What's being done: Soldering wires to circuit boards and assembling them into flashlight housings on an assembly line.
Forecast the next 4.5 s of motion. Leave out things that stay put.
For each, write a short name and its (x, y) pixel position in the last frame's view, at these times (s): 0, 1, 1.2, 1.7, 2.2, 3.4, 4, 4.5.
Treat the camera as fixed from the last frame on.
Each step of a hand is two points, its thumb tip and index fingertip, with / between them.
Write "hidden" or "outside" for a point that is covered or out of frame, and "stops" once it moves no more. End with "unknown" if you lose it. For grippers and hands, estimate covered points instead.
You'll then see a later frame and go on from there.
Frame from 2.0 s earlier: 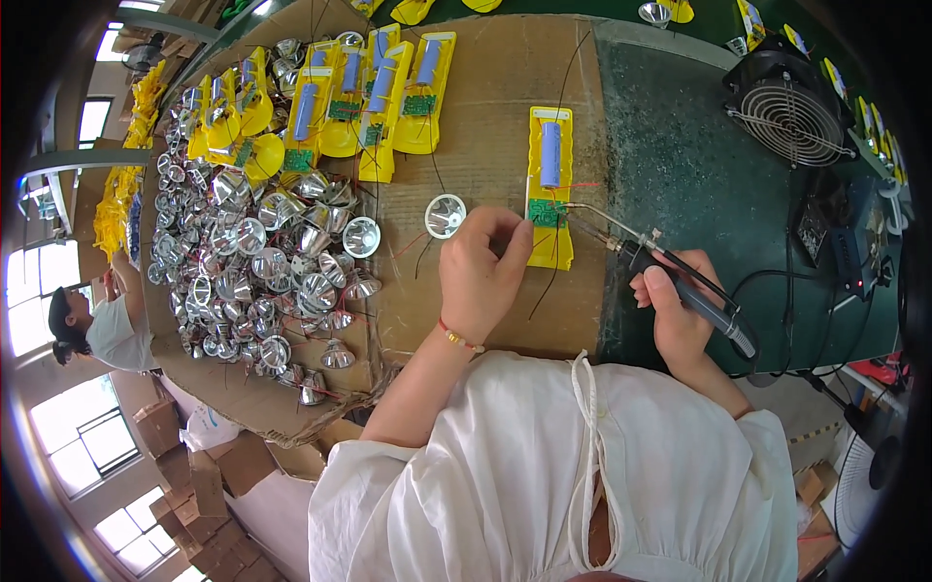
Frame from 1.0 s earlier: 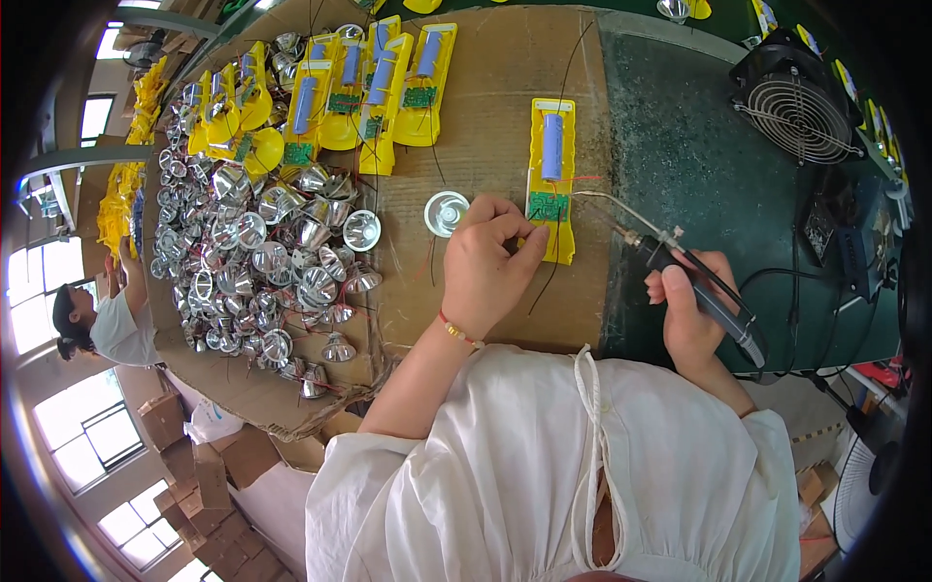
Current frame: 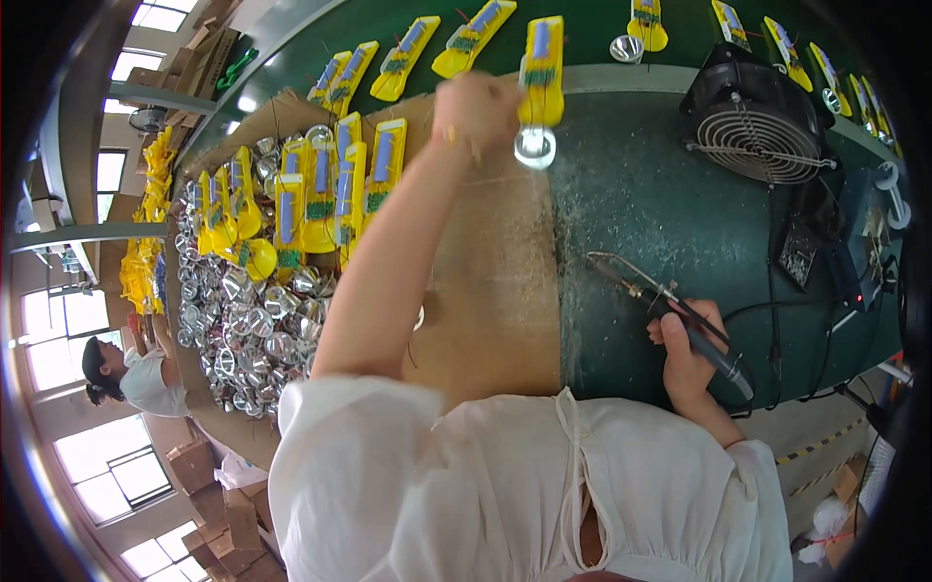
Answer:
soldering iron with solder feeder: (684, 326) (681, 329) (669, 347) (625, 347) (635, 339) (623, 338) (648, 338) (693, 352)
yellow flashlight housing with circuit board: (542, 73) (621, 16) stops
yellow flashlight housing with circuit board: (473, 39) (473, 39) (473, 39) (473, 39) (473, 39) (473, 39) (473, 39) (476, 242)
silver reflector cup with wires: (534, 145) (597, 51) stops
silver reflector cup with wires: (418, 316) (418, 316) (418, 316) (464, 316) hidden hidden hidden (468, 343)
left hand: (508, 98)/(495, 107) (380, 337)/(382, 320) (441, 319)/(441, 314) (495, 297)/(488, 296) (499, 294)/(491, 295) (492, 297)/(488, 300) (491, 294)/(484, 301) (458, 293)/(458, 295)
right hand: (664, 314)/(671, 305) (667, 317)/(669, 305) (650, 334)/(657, 322) (587, 338)/(603, 326) (599, 321)/(606, 312) (587, 320)/(598, 311) (612, 319)/(623, 310) (665, 331)/(673, 321)

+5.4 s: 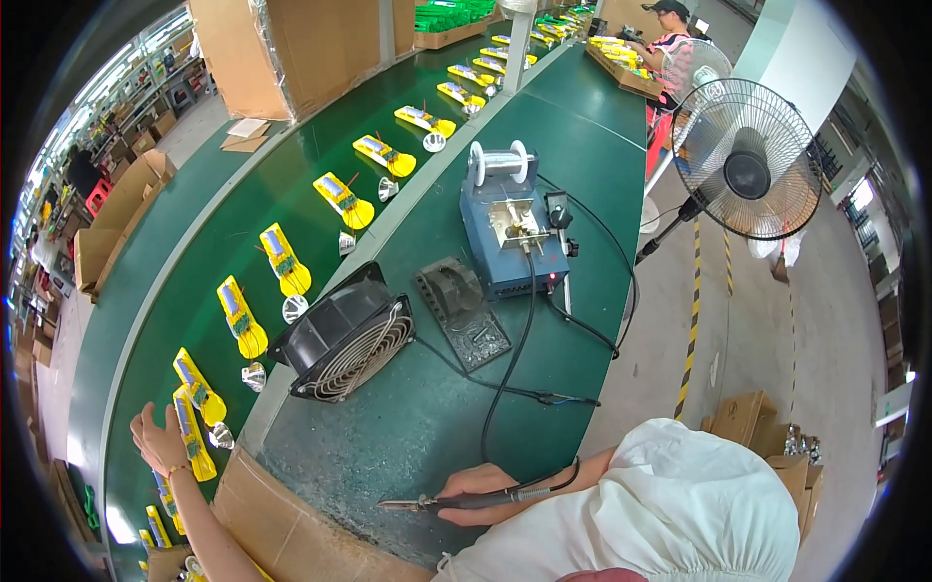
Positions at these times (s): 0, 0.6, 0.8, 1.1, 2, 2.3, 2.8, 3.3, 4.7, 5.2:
soldering iron with solder feeder: (473, 501) (477, 501) (473, 502) (471, 498) (464, 499) (464, 510) (450, 522) (474, 511) (462, 439) (461, 445)
yellow flashlight housing with circuit board: (194, 434) (238, 510) (311, 560) (330, 569) stops
left hand: (171, 410)/(154, 405) (228, 495)/(205, 475) (312, 560)/(277, 549) outside outside outside outside outside (364, 558)/(362, 569) outside
right hand: (448, 513)/(445, 504) (448, 515)/(441, 505) (446, 517)/(440, 504) (444, 515)/(439, 502) (432, 514)/(421, 499) (434, 524)/(418, 514) (436, 531)/(418, 521) (439, 530)/(422, 521) (445, 450)/(429, 435) (448, 452)/(432, 438)

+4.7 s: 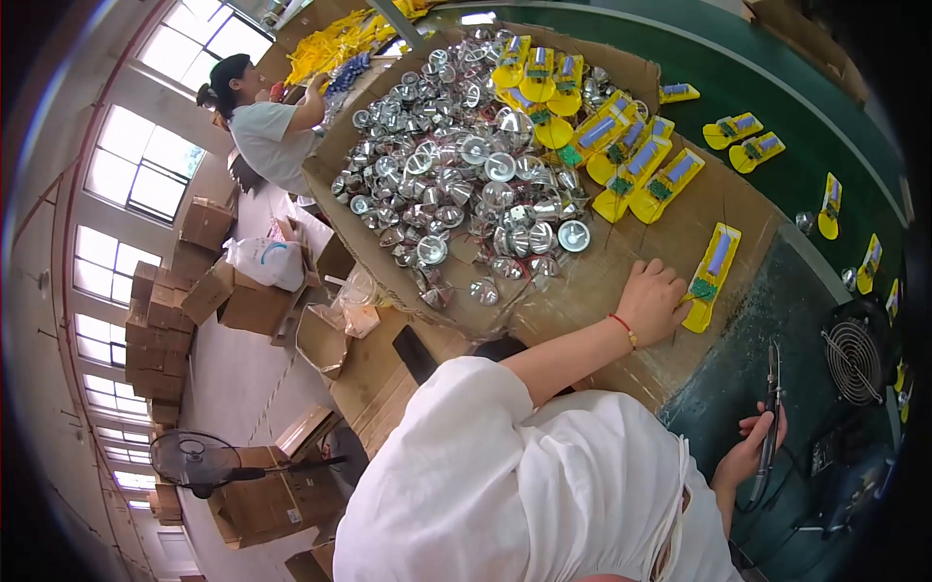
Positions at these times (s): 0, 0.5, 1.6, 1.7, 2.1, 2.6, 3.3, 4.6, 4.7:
soldering iron with solder feeder: (770, 429) (774, 428) (769, 436) (769, 434) (733, 427) (726, 410) (730, 410) (752, 424) (746, 422)
silver reflector cup with wires: hidden (548, 225) (641, 293) (648, 303) hidden hidden hidden hidden hidden
silver reflector cup with wires: hidden (531, 231) (602, 285) (608, 290) stops
left hand: (693, 306)/(678, 298) (561, 237)/(546, 218) (656, 302)/(657, 279) (668, 303)/(669, 289) (665, 319)/(661, 317) (671, 318)/(664, 319) stops
right hand: (771, 413)/(777, 400) (776, 418)/(780, 404) (771, 421)/(776, 411) (770, 421)/(775, 410) (722, 406)/(738, 398) (713, 385)/(721, 385) (719, 386)/(726, 383) (741, 406)/(755, 401) (733, 406)/(748, 400)

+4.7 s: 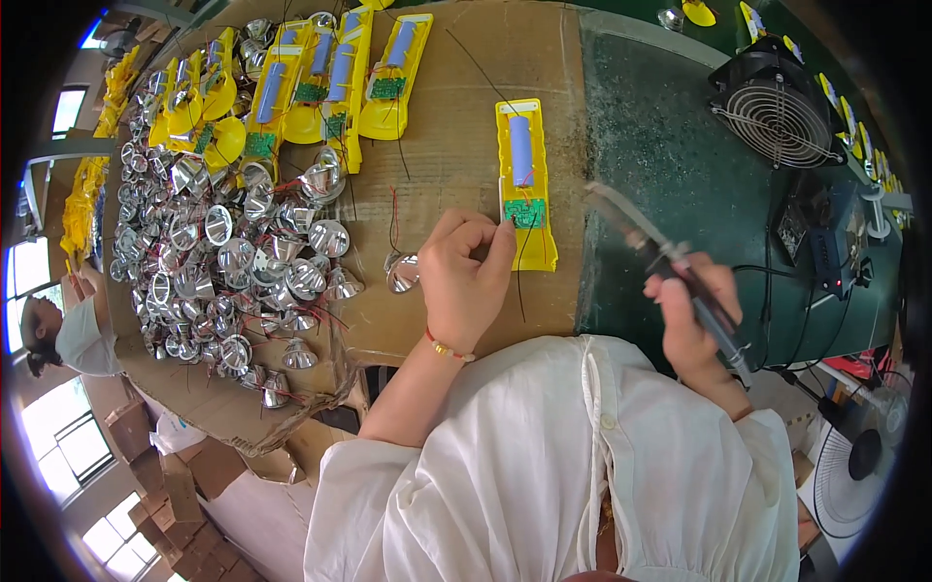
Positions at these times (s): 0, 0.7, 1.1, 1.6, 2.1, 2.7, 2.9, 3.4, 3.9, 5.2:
soldering iron with solder feeder: (690, 290) (666, 293) (665, 300) (654, 310) (689, 299) (695, 281) (689, 271) (692, 280) (719, 260) (666, 282)
yellow flashlight housing with circuit board: (524, 186) (524, 186) (524, 186) (524, 186) (524, 186) (672, 5) outside stops
yellow flashlight housing with circuit board: outside outside outside outside outside outside outside (575, 29) (539, 160) (539, 160)
yellow flashlight housing with circuit board: outside outside outside outside outside outside outside outside (470, 130) (470, 130)
silver reflector cup with wires: hidden hidden hidden hidden (504, 256) (669, 60) (670, 17) stops
left hand: (506, 225)/(500, 235) (501, 227)/(497, 235) (520, 237)/(512, 240) (522, 236)/(512, 239) (521, 236)/(513, 239) (625, 18)/(612, 30) outside (509, 48)/(499, 46) (484, 248)/(469, 219) (516, 222)/(509, 225)
right hand: (661, 282)/(675, 261) (630, 278)/(638, 263) (630, 289)/(638, 277) (617, 300)/(633, 283) (664, 286)/(672, 273) (668, 262)/(678, 255) (665, 256)/(673, 250) (669, 261)/(676, 256) (702, 240)/(702, 231) (624, 261)/(635, 249)

